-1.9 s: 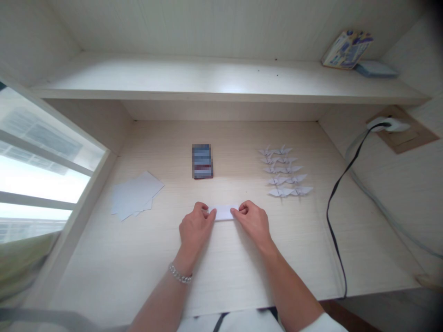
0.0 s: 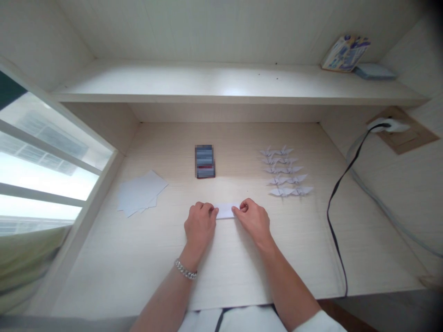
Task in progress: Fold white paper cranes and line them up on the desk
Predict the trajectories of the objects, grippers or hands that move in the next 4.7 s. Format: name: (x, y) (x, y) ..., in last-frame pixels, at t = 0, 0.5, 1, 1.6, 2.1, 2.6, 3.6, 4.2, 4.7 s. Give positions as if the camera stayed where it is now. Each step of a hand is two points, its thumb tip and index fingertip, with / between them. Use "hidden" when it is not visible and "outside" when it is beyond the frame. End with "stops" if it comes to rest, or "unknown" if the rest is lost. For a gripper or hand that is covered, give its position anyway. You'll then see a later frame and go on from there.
folded white paper sheet: (226, 211) (226, 212) (226, 211) (225, 213) (224, 213) (226, 213) (228, 212) (224, 219) (222, 222)
left hand: (216, 209)/(213, 211) (218, 210)/(215, 210) (213, 214)/(213, 210) (218, 234)/(223, 219) (219, 236)/(224, 220) (213, 239)/(219, 222) (221, 223)/(223, 226) (215, 213)/(213, 205) (208, 217)/(210, 211)
right hand: (236, 208)/(241, 210) (237, 208)/(241, 208) (219, 231)/(218, 215) (226, 235)/(226, 217) (220, 239)/(223, 220) (217, 239)/(219, 221) (238, 225)/(233, 218) (234, 212)/(232, 209) (233, 217)/(230, 213)

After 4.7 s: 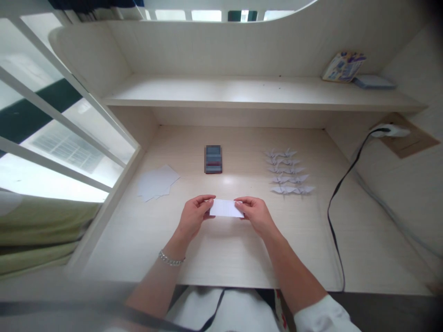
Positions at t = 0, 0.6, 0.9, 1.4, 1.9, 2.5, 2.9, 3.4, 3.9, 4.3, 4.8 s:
folded white paper sheet: (226, 207) (226, 211) (230, 210) (228, 205) (225, 210) (217, 208) (222, 213) (232, 210) (221, 208) (220, 207) (217, 210)
left hand: (214, 201)/(216, 198) (216, 207)/(216, 199) (222, 204)/(221, 201) (220, 200)/(220, 200) (220, 201)/(221, 203) (209, 199)/(210, 200) (216, 206)/(217, 208) (208, 205)/(209, 207) (220, 201)/(221, 202) stops

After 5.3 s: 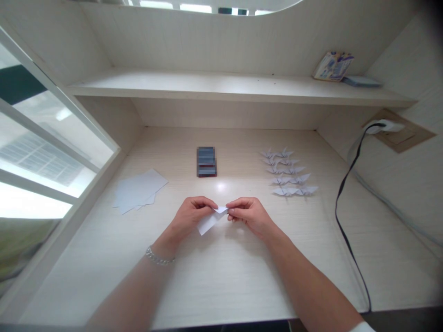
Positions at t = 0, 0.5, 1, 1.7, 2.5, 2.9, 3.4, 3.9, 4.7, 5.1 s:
right hand: (230, 212)/(227, 207) (225, 215)/(222, 213) (225, 213)/(223, 211) (224, 214)/(221, 213) (224, 212)/(225, 207) (224, 213)/(225, 208) (227, 214)/(224, 207) (226, 214)/(224, 209) (222, 216)/(220, 214) (221, 218)/(220, 216)

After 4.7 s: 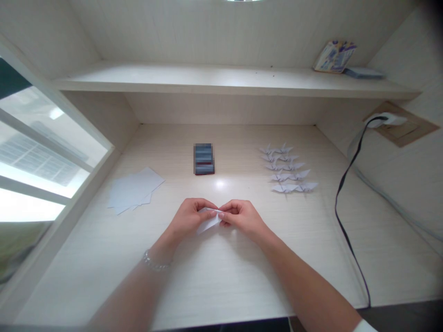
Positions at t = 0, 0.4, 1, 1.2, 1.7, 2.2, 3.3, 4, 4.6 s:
folded white paper sheet: (212, 219) (211, 220) (211, 221) (211, 221) (210, 220) (212, 216) (213, 218) (211, 213) (219, 204)
left hand: (217, 212)/(218, 212) (218, 214)/(218, 212) (218, 215)/(218, 213) (217, 214)/(218, 213) (212, 204)/(218, 201) (215, 206)/(215, 210) (216, 208)/(217, 213) (208, 200)/(213, 205) (216, 208)/(217, 207)
right hand: (220, 215)/(218, 213) (219, 217)/(217, 215) (218, 217)/(217, 215) (219, 217)/(218, 215) (221, 215)/(220, 213) (222, 212)/(221, 211) (220, 210)/(221, 216) (225, 208)/(223, 207) (231, 198)/(226, 203)

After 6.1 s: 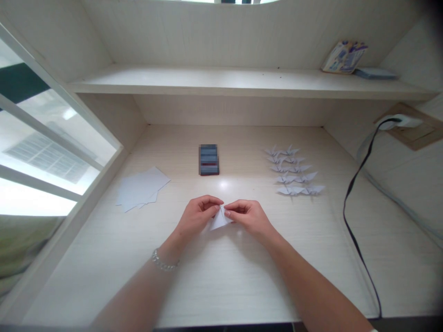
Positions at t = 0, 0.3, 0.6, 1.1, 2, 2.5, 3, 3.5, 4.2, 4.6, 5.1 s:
right hand: (227, 213)/(224, 209) (227, 214)/(223, 211) (226, 214)/(223, 211) (226, 214)/(224, 211) (224, 225)/(222, 209) (225, 225)/(222, 208) (225, 226)/(221, 208) (228, 210)/(220, 205) stops

